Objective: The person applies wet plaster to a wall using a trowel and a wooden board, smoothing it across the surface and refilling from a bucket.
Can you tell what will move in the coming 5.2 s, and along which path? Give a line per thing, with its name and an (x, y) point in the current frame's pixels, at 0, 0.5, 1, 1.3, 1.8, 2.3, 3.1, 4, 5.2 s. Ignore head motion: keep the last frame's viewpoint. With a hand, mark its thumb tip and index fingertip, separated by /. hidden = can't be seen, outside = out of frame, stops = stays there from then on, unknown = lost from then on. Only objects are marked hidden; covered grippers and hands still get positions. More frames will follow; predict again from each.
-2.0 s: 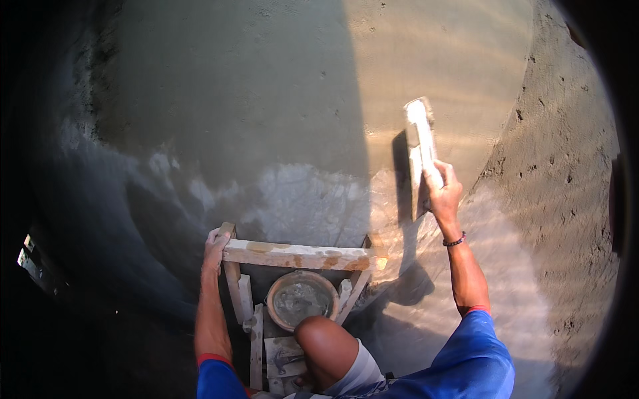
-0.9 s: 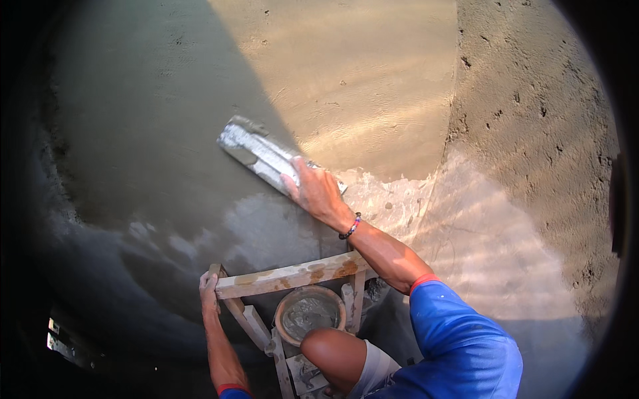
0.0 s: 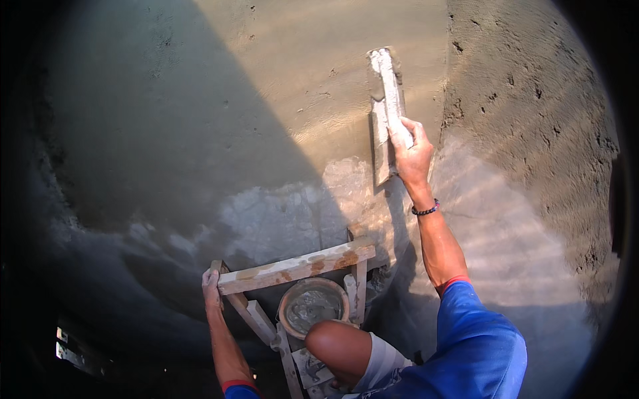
rectangular plastering trowel: (386, 117) (352, 198) (391, 129) (416, 189) (429, 131) (410, 186) (386, 81) outside (189, 175)
left hand: (212, 271)/(212, 266) (211, 273)/(211, 269) (210, 274)/(210, 269) (208, 274)/(209, 270) (209, 274)/(210, 270) (209, 273)/(210, 269) (217, 271)/(215, 268) (219, 269)/(216, 266) (199, 280)/(206, 280)
right hand: (387, 130)/(395, 119) (365, 206)/(371, 191) (397, 144)/(406, 137) (417, 196)/(421, 194) (432, 141)/(439, 138) (415, 192)/(415, 191) (389, 89)/(394, 84) outside (196, 177)/(198, 170)

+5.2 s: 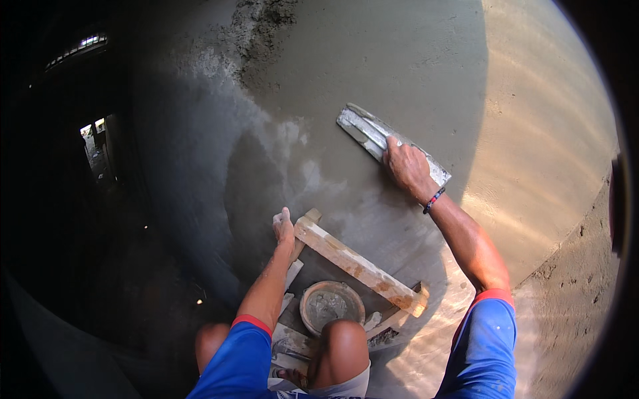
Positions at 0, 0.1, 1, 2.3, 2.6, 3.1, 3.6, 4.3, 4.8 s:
rectangular plastering trowel: (387, 146) (380, 195) (291, 243) (278, 285) (272, 291) (287, 306) (301, 313) (290, 299) (280, 292)
small wooden-handled scooping trowel: hidden hidden hidden (332, 316) (342, 332) (342, 333) (349, 325) (320, 289) (364, 317)
left hand: (290, 210)/(292, 215) (286, 224)/(286, 229) (283, 250)/(285, 243) (271, 284)/(276, 280) (266, 289)/(273, 287) (274, 302)/(286, 302) (292, 309)/(304, 310) (283, 297)/(297, 290) (272, 290)/(283, 287)
right hand: (392, 152)/(396, 149) (382, 194)/(384, 190) (301, 229)/(290, 232) (339, 322)/(343, 323) (344, 335)/(345, 335) (339, 336)/(339, 335) (359, 342)/(357, 338) (337, 315)/(335, 295) (375, 339)/(375, 327)

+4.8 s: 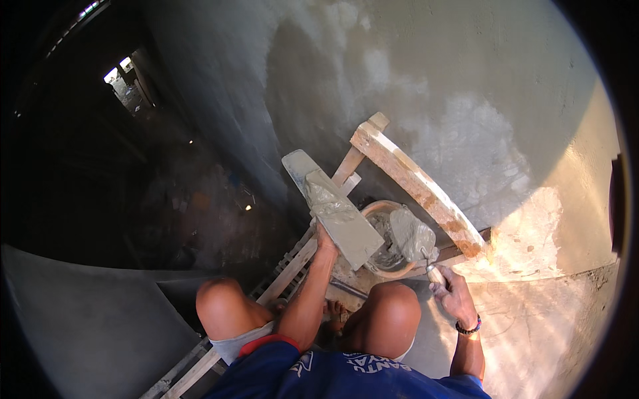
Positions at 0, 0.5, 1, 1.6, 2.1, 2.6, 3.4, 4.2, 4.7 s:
rectangular plastering trowel: (332, 209) (334, 127) (349, 25) outside hidden hidden hidden (364, 18) hidden
small wooden-handled scooping trowel: (424, 254) (400, 257) (415, 263) stops
left hand: (321, 208)/(335, 203) (316, 124)/(339, 120) (323, 17)/(349, 20) outside unknown
right hand: (432, 288)/(435, 271) (399, 269)/(404, 256) (446, 322)/(449, 308) (472, 365)/(473, 345) (497, 348)/(497, 331) (492, 345)/(486, 336) (543, 307)/(529, 319) (504, 386)/(497, 378) (489, 371)/(484, 357)

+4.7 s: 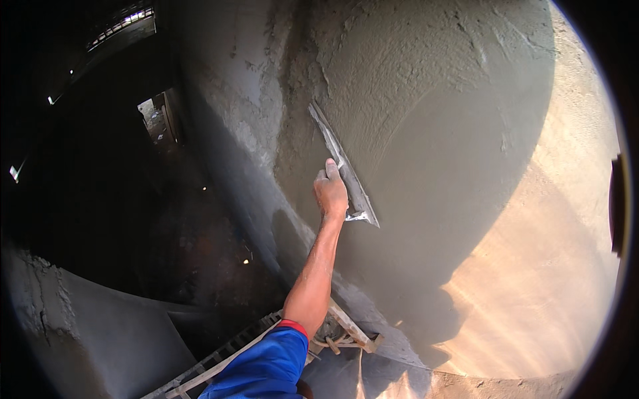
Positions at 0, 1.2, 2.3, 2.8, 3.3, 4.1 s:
rectangular plastering trowel: (345, 168) (499, 122) (487, 17) (427, 152) (396, 250) (382, 40)
left hand: (324, 161)/(336, 177) (481, 131)/(462, 106) outside (415, 162)/(403, 146) (387, 266)/(376, 250) (364, 31)/(377, 55)
right hand: outside (369, 387)/(365, 379) (375, 393)/(373, 385) outside/(378, 397) outside outside

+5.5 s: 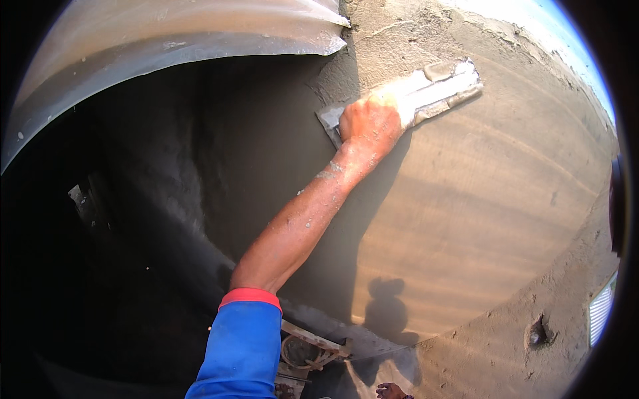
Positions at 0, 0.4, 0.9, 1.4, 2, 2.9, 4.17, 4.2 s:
rectangular plastering trowel: (401, 103) (381, 142) (366, 145) (339, 239) (329, 219) (259, 282) (230, 272) (230, 269)
left hand: (387, 116)/(384, 116) (377, 156)/(354, 147) (361, 154)/(342, 147) (331, 248)/(316, 242) (327, 227)/(312, 224) (249, 281)/(259, 284) (228, 273)/(232, 281) (225, 270)/(228, 278)
right hand: (378, 388)/(376, 382) (375, 380)/(372, 378) (382, 394)/(381, 392) (377, 388)/(372, 385) (380, 396)/(377, 396) (381, 391)/(380, 388) outside/(387, 397) outside/(386, 398)

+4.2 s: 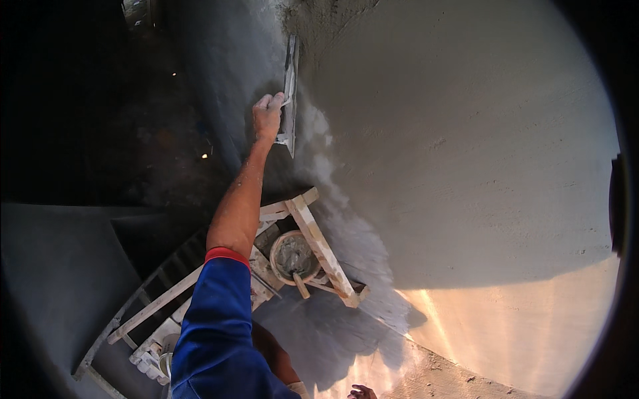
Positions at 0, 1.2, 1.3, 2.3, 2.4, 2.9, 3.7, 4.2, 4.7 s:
rectangular plastering trowel: (290, 98) (385, 156) (442, 158) (521, 177) (564, 231) (603, 268) (463, 288) hidden hidden
left hand: (281, 94)/(277, 110) (375, 150)/(376, 170) (445, 175)/(429, 190) (524, 203)/(501, 219) (556, 260)/(536, 261) (584, 297)/(585, 281) (452, 301)/(452, 285) unknown
right hand: (349, 393)/(351, 383) (348, 385)/(345, 378) (348, 388)/(344, 383) (356, 388)/(348, 383) (357, 388)/(351, 382) (357, 381)/(351, 377) (367, 367)/(356, 367) (376, 373)/(365, 373) (371, 337)/(366, 332)

